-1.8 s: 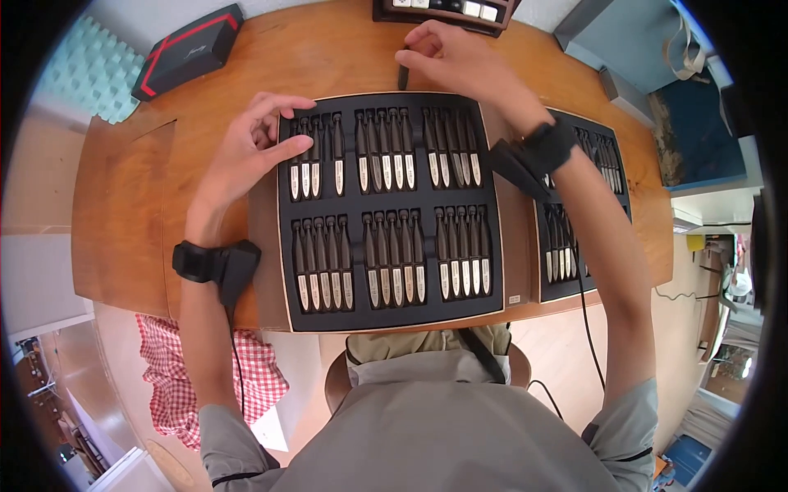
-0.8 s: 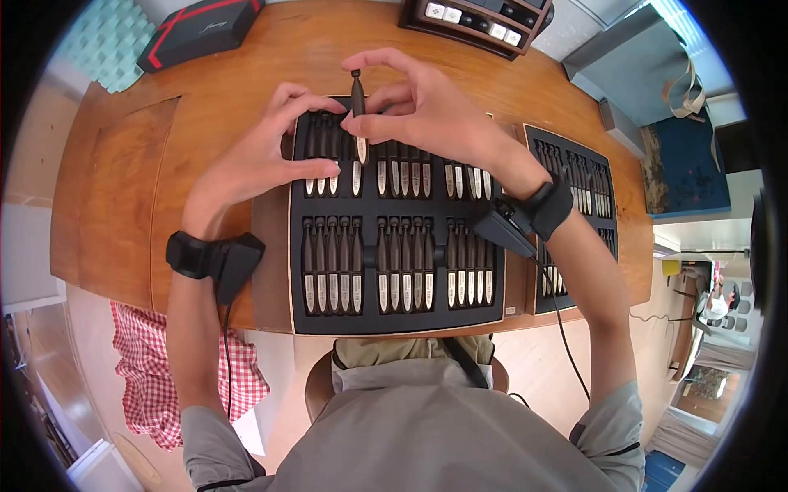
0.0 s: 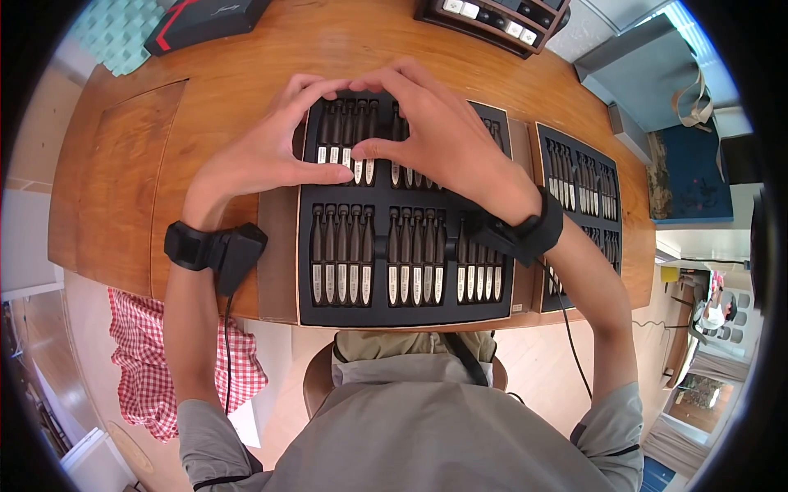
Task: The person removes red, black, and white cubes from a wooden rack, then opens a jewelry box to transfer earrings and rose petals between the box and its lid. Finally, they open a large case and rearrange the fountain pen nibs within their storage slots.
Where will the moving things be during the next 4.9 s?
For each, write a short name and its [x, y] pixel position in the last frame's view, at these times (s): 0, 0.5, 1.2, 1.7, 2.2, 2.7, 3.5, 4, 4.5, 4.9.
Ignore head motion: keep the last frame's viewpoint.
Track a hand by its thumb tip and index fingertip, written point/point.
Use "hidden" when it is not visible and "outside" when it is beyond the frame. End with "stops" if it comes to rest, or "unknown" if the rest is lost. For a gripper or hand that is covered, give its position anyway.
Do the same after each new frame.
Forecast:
dark fountain pen nib unit with silver end: [359, 139] [358, 156] [360, 141] [360, 141] [360, 141] [360, 141] hidden hidden hidden hidden
large brown nib storage case: [453, 209] [453, 209] [453, 209] [453, 209] [453, 209] [453, 209] [489, 215] [476, 214] [480, 213] [484, 212]
left hand: [347, 176]/[346, 90] [349, 179]/[350, 90] [341, 177]/[355, 95] [342, 178]/[360, 94] [358, 172]/[370, 123] [353, 170]/[372, 121] [268, 114]/[272, 96] [280, 247]/[265, 203] [309, 255]/[285, 209] [303, 254]/[283, 210]
right hand: [363, 148]/[367, 92] [365, 147]/[350, 111] [410, 163]/[415, 111] [407, 161]/[419, 101] [404, 169]/[413, 124] [532, 186]/[536, 134] [625, 256]/[624, 241] [625, 258]/[624, 241] stops

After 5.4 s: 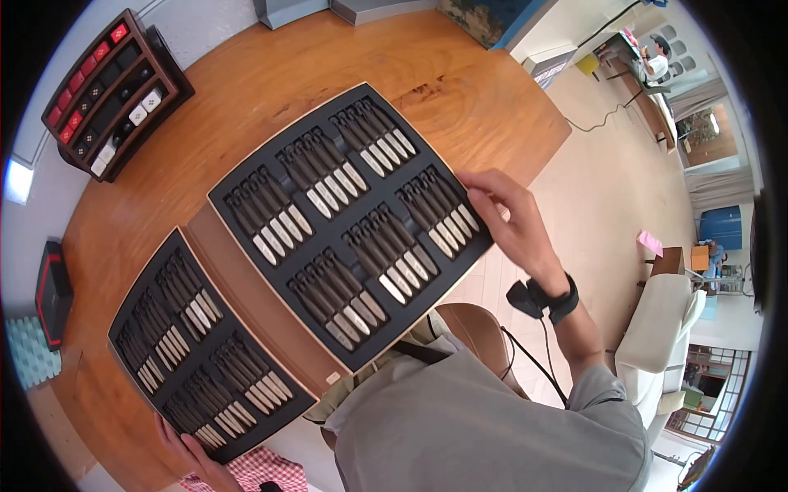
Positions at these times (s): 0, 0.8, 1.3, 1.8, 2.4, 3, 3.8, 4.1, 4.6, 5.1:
large brown nib storage case: [262, 298] [267, 303] [269, 299] [277, 286] [286, 282] [324, 345] [248, 422] [428, 265] [409, 184] [505, 132]
left hand: [183, 433]/[162, 410] [196, 450]/[180, 448] [202, 466]/[193, 451] outside/[190, 470] outside/[201, 487] outside outside outside/[365, 484] [398, 305]/[338, 178] [162, 274]/[194, 215]
right hand: [474, 193]/[459, 176] [484, 238]/[475, 219] [489, 211]/[475, 191] [510, 199]/[476, 191] [507, 204]/[451, 186] [564, 263]/[491, 217] outside/[363, 408] unknown

